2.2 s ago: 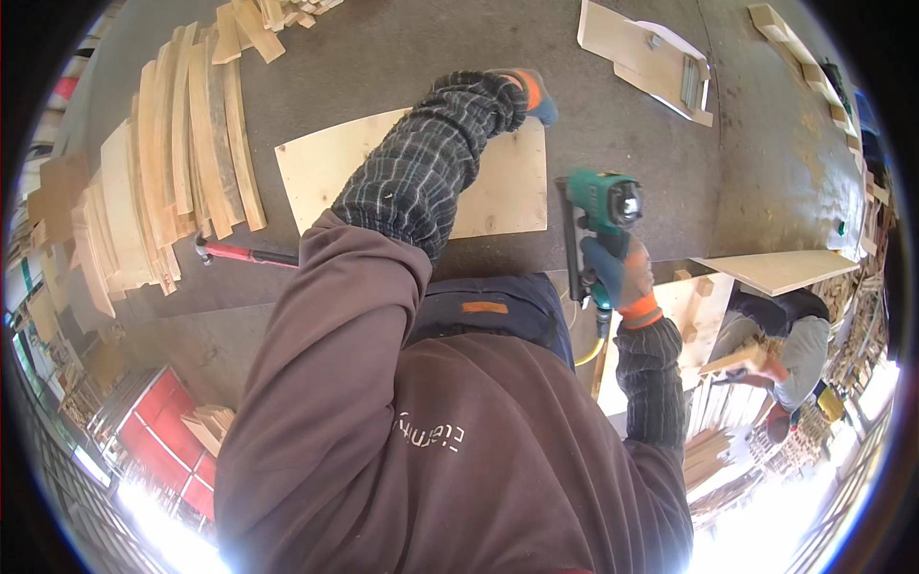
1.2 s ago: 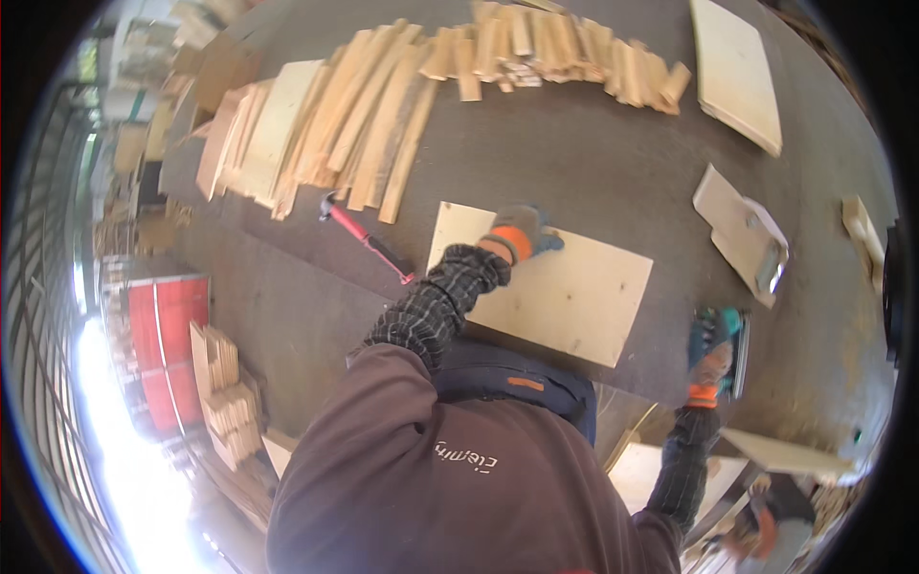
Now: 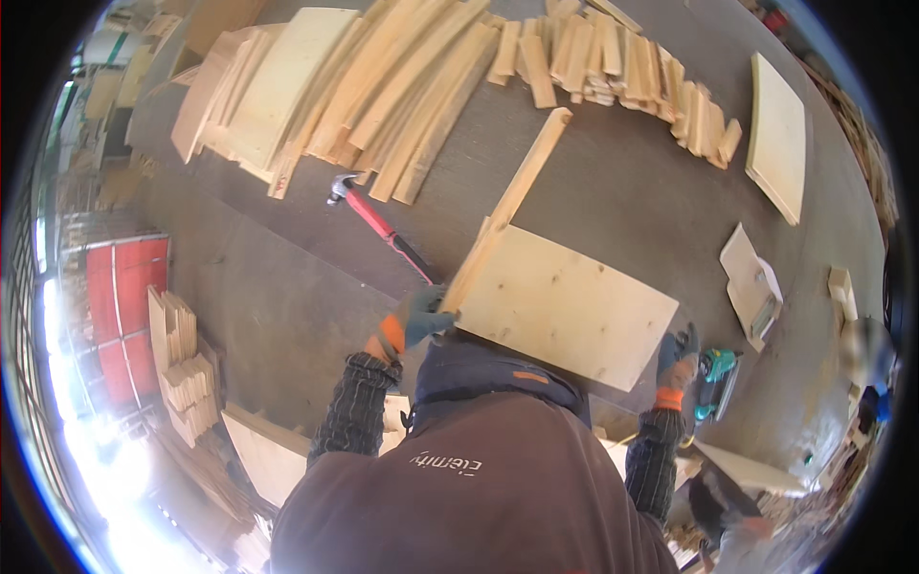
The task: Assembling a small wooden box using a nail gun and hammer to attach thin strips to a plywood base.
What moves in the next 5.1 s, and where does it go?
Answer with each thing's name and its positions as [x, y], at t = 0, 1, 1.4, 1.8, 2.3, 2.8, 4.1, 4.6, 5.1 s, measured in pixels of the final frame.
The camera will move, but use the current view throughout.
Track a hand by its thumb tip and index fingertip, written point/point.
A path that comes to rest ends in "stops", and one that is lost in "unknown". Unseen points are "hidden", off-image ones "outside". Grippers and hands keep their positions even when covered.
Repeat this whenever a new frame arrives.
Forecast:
long pale wooden strip: [507, 205] [584, 247] [579, 259] [576, 236] [572, 209] [568, 182] stops
long wooden strip with dark face: [449, 118] [449, 118] [449, 118] [449, 118] [449, 118] [449, 118] [581, 243] [583, 254] [592, 262]
left hand: [456, 313]/[460, 301] [483, 223]/[495, 204] [480, 229]/[475, 219] [472, 235]/[463, 224] [486, 235]/[478, 225] [446, 186]/[434, 165] [484, 204]/[504, 190] [477, 215]/[499, 206] [487, 224]/[503, 217]
right hand: [671, 337]/[693, 321] [664, 288]/[663, 277] [663, 302]/[665, 290] [662, 304]/[665, 300] [672, 310]/[670, 307] [675, 264]/[691, 248] [663, 307]/[681, 294] [663, 305]/[676, 288] [663, 312]/[672, 298]

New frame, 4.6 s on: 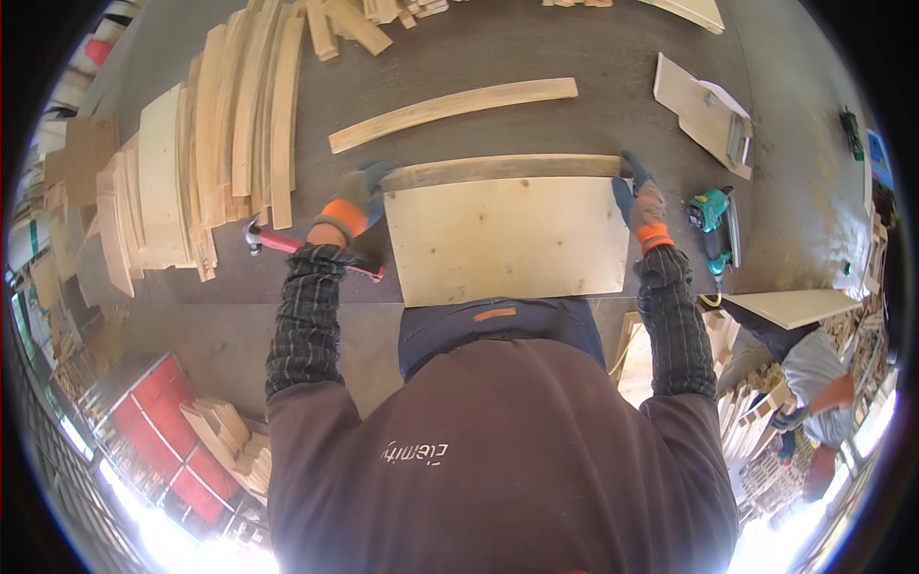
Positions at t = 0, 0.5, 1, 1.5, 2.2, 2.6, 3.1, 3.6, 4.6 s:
rectangular plywood base: [508, 240] [512, 239] [506, 239] [509, 239] [509, 242] [508, 242] [509, 240] [511, 232] [532, 232]
left hand: [381, 186]/[398, 166] [392, 191]/[404, 175] [382, 192]/[386, 175] [397, 212]/[390, 198] [393, 213]/[387, 206] [391, 216]/[384, 209] [389, 216]/[380, 207] [528, 185]/[526, 170] [571, 182]/[571, 176]
right hand: [622, 177]/[628, 153] [626, 185]/[629, 166] [628, 184]/[629, 163] [626, 182]/[631, 170] [619, 191]/[629, 180] [618, 194]/[628, 184] [616, 190]/[626, 184] [607, 185]/[620, 183] [699, 243]/[713, 218]

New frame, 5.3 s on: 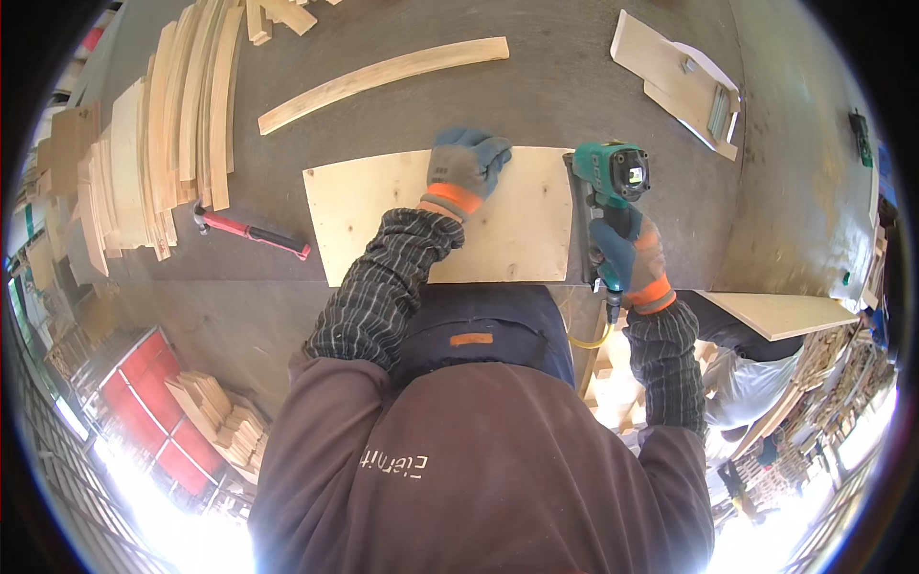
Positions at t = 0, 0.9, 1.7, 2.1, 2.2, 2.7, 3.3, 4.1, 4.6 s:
teal pneumatic nail gun: [609, 201] [546, 217] [326, 189] [354, 182] [363, 182] [433, 184] [490, 184] [533, 189] [566, 195]
left hand: [506, 154]/[507, 148] [344, 162]/[343, 149] [334, 168]/[339, 155] [334, 167]/[339, 157] [334, 166]/[338, 158] [332, 165]/[336, 157] [327, 166]/[330, 161] [323, 168]/[327, 161] [320, 171]/[323, 162]
right hand: [599, 227]/[595, 212] [541, 257]/[535, 231] [334, 214]/[343, 206] [361, 209]/[370, 200] [371, 211]/[378, 201] [440, 209]/[440, 199] [494, 211]/[491, 197] [534, 215]/[530, 195] [564, 219]/[561, 204]

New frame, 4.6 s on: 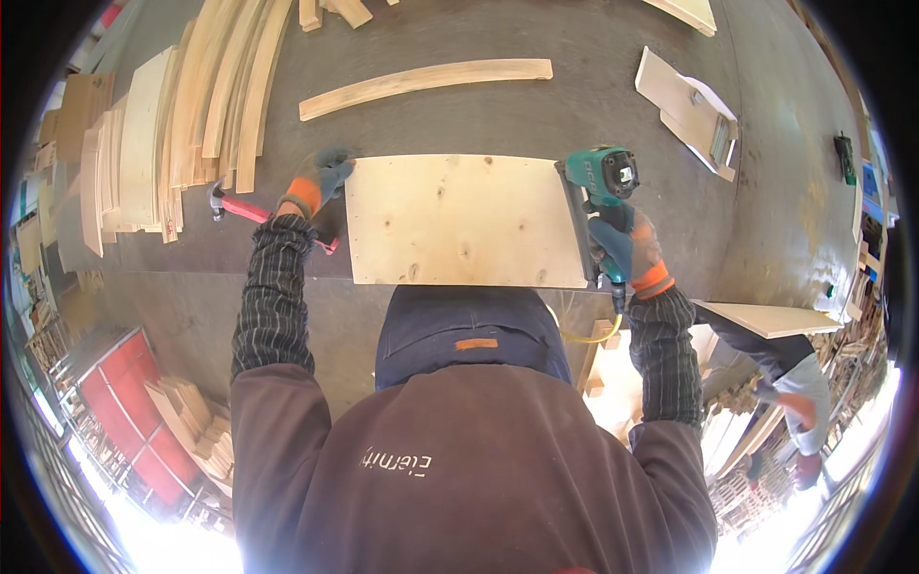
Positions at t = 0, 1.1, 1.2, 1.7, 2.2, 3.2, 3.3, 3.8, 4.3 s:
teal pneumatic nail gun: [602, 202] [680, 203] stops
rectangular plywood base: [467, 220] [483, 236] [499, 233] [697, 32] [497, 124] [446, 153] stops
red-handled claw hammer: [258, 215] [258, 215] [258, 215] [258, 215] [258, 215] [258, 215] [258, 215] [268, 256] [519, 192]
left hand: [354, 164]/[356, 157] [366, 202]/[361, 208] [380, 192]/[376, 195] [392, 210]/[396, 209] [454, 177]/[465, 153] [379, 245]/[375, 245] [335, 233]/[323, 233] [305, 268]/[304, 272] [473, 276]/[470, 250]
right hand: [599, 224]/[594, 212] [603, 258]/[595, 244] [618, 265]/[610, 253] [759, 155]/[740, 133] [637, 180]/[617, 173] [582, 255]/[582, 239] [574, 260]/[573, 244] [544, 267]/[546, 239] [486, 219]/[494, 191]

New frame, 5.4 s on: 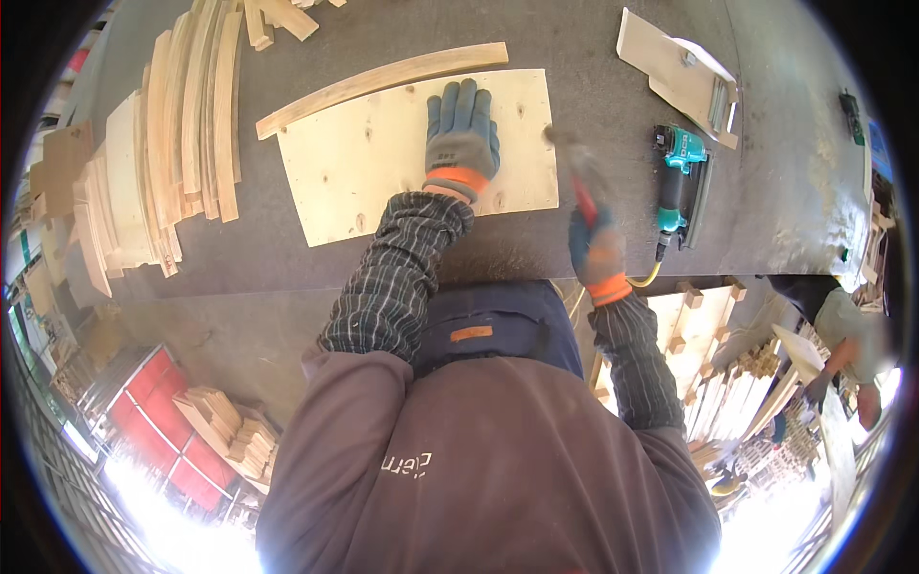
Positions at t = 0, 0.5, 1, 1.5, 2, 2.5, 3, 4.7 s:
rectangular plywood base: [419, 154] [419, 154] [419, 154] [419, 154] [419, 154] [419, 154] [448, 138] outside
red-handled claw hammer: [586, 198] [582, 176] [586, 177] [607, 204] [608, 199] [345, 197] [266, 276] [248, 273]
left hand: [494, 122]/[487, 91] [493, 122]/[487, 92] [492, 122]/[485, 91] [491, 121]/[484, 91] [507, 195]/[504, 164] [388, 274]/[371, 252] [315, 296]/[308, 296] [379, 136]/[347, 119]
right hand: [585, 209]/[596, 201] [586, 188]/[597, 187] [586, 197]/[596, 194] [598, 220]/[609, 216] [599, 210]/[608, 202] [395, 193]/[405, 152] [556, 182]/[591, 162] outside

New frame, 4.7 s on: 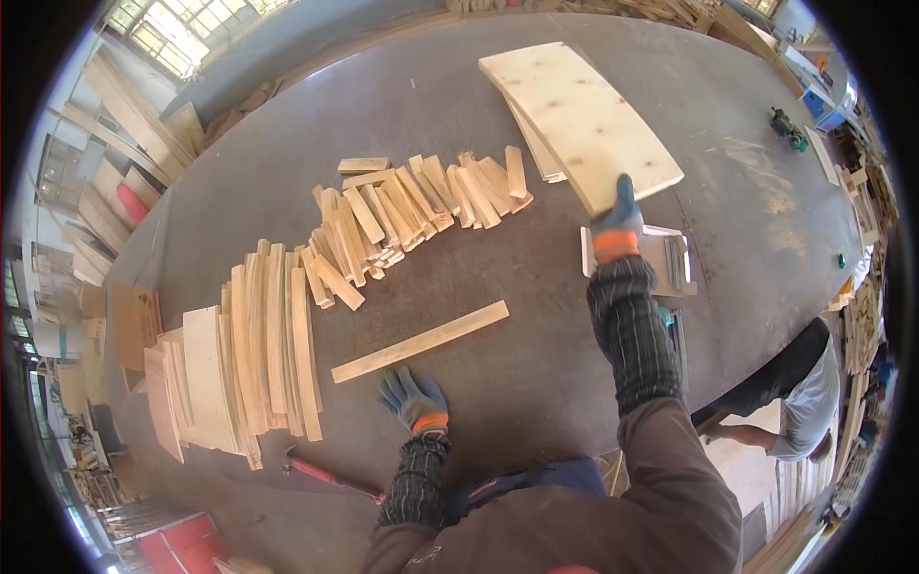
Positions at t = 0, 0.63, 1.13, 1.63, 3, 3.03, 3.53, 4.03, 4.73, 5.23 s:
rectangular plywood base: [586, 125] [565, 104] stops
red-handled claw hammer: [332, 476] [332, 476] [332, 476] [325, 470] [627, 201] [631, 186] [614, 170] [610, 300] [557, 252] [527, 286]
left hand: [431, 378]/[405, 367] [431, 379]/[405, 366] [432, 379]/[406, 366] [354, 452]/[334, 459] [481, 350]/[476, 339] [481, 350]/[477, 339] [482, 350]/[477, 337] [481, 347]/[476, 336] [474, 354]/[470, 345] [370, 397]/[360, 391]
right hand: [627, 179]/[615, 181] [575, 148]/[570, 156] [571, 264]/[565, 271] [575, 428]/[573, 428] [626, 224]/[627, 231] [627, 208]/[629, 214] [611, 182]/[617, 190] [605, 294]/[601, 298] [568, 252]/[572, 229] [424, 329]/[409, 299]

